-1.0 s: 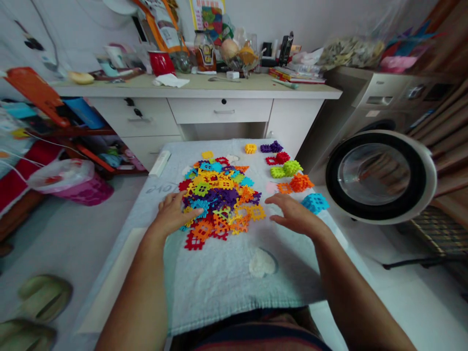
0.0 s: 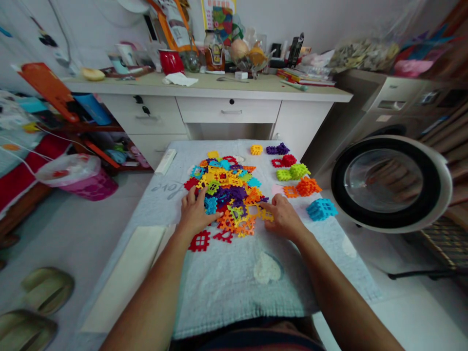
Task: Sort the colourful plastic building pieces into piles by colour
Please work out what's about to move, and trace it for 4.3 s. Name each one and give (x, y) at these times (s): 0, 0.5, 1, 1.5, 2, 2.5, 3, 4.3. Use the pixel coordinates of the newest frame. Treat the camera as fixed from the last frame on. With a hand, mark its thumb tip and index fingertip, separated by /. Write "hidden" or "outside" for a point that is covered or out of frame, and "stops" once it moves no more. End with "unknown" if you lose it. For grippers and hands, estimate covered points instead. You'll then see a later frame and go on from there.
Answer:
yellow square frame piece: (266, 214) (273, 174) (256, 147) (255, 147) (255, 146) (255, 146) (255, 146) hidden
yellow round-hole piece: hidden hidden hidden hidden hidden (236, 183) (249, 165) (251, 140)
left hand: (220, 212)/(207, 188) (214, 206)/(205, 187) (202, 193)/(199, 190) (201, 193)/(199, 189) (200, 192)/(199, 189) stops
right hand: (266, 222)/(259, 204) (271, 182)/(266, 166) (260, 151)/(258, 144) (258, 150)/(257, 143) (247, 168)/(243, 165) (233, 187)/(234, 179) (254, 162)/(250, 163) (252, 146)/(249, 137)

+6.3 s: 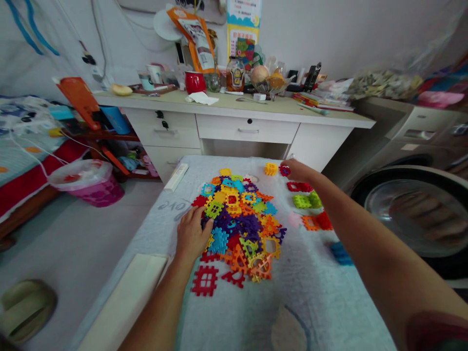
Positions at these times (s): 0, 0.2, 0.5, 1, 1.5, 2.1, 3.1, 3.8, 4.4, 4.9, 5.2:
red cut-out piece: (285, 170) (305, 176) (308, 179) stops
purple plastic piece: (251, 187) (251, 187) (251, 187) (251, 187) (253, 187) (280, 170) (300, 168) stops
right hand: (290, 177)/(279, 169) (310, 183)/(300, 178) (314, 185)/(303, 179) (290, 181)/(281, 173) (249, 189)/(255, 184) (281, 177)/(279, 170) (304, 170)/(299, 162) (246, 192)/(241, 185) (263, 189)/(258, 182) (261, 218)/(258, 203) (268, 215)/(266, 201)

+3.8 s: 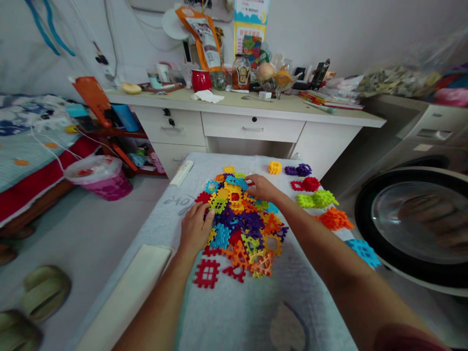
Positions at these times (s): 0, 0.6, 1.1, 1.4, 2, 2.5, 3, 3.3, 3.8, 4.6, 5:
blue solid plastic tile: (273, 208) (273, 208) (263, 205) (268, 205) (365, 246) (363, 250) stops
orange plastic piece: hidden hidden hidden hidden hidden (275, 224) (275, 224) (275, 223) (336, 217) stops
right hand: (249, 190)/(244, 182) (266, 187)/(261, 180) (263, 216)/(261, 201) (270, 213)/(269, 199) (372, 259)/(359, 237) (361, 254)/(352, 230) (279, 237)/(272, 221) (282, 231)/(274, 226) (336, 215)/(333, 213) (361, 212)/(358, 208) (284, 231)/(280, 225)

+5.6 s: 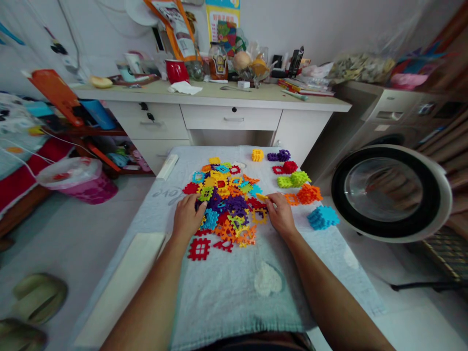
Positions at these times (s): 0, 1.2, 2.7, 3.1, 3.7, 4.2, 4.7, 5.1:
yellow plastic tile: (262, 198) (264, 172) (247, 157) stops
red square round-hole piece: (235, 170) (235, 170) (235, 170) (235, 170) (234, 169) (254, 161) (255, 166) (288, 162)
right hand: (267, 200)/(263, 199) (263, 180)/(261, 168) (244, 166)/(243, 167) (244, 165)/(244, 168) (237, 172)/(233, 167) (254, 172)/(253, 166) (255, 169)/(253, 159) (293, 162)/(282, 155)

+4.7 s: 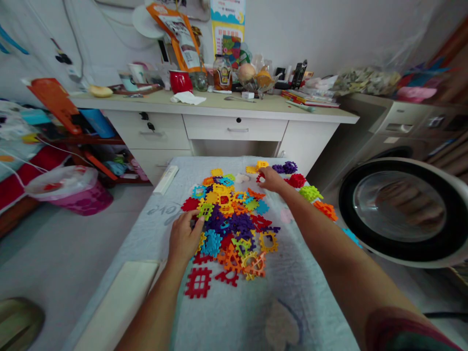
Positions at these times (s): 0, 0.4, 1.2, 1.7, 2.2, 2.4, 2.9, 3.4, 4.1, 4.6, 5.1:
red square round-hole piece: (261, 179) (296, 175) (298, 176) stops
orange cut-out piece: hidden hidden hidden (255, 198) (256, 197) (270, 191) (327, 205) (325, 210) stops
orange triangular piece: (256, 194) (256, 194) (256, 194) (256, 194) (256, 194) (256, 194) (256, 194) (256, 194) (256, 195) (262, 200) (271, 195)
right hand: (261, 182)/(259, 172) (301, 175)/(289, 167) (274, 178)/(267, 167) (255, 205)/(250, 195) (258, 204)/(254, 198) (270, 198)/(267, 189) (333, 210)/(325, 203) (320, 205)/(316, 198) (264, 197)/(262, 195) (272, 203)/(269, 201) (282, 203)/(281, 204)

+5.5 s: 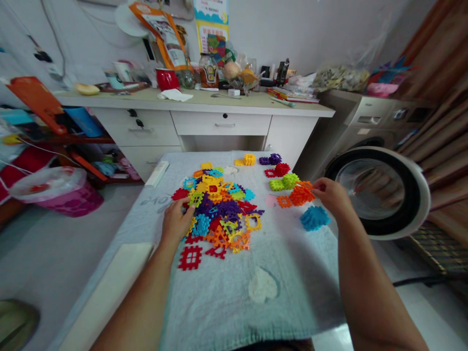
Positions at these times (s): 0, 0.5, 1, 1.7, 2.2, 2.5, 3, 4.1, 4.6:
red square plastic piece: (247, 207) (247, 207) (247, 207) (248, 207) (248, 209) (247, 210) (247, 211) (267, 167) (269, 170)
right hand: (313, 190)/(314, 190) (313, 194)/(313, 194) (265, 202)/(261, 201) (256, 207)/(250, 205) (254, 208)/(249, 201) (249, 216)/(241, 205) (249, 220)/(242, 207) (267, 172)/(261, 163) (270, 173)/(266, 170)

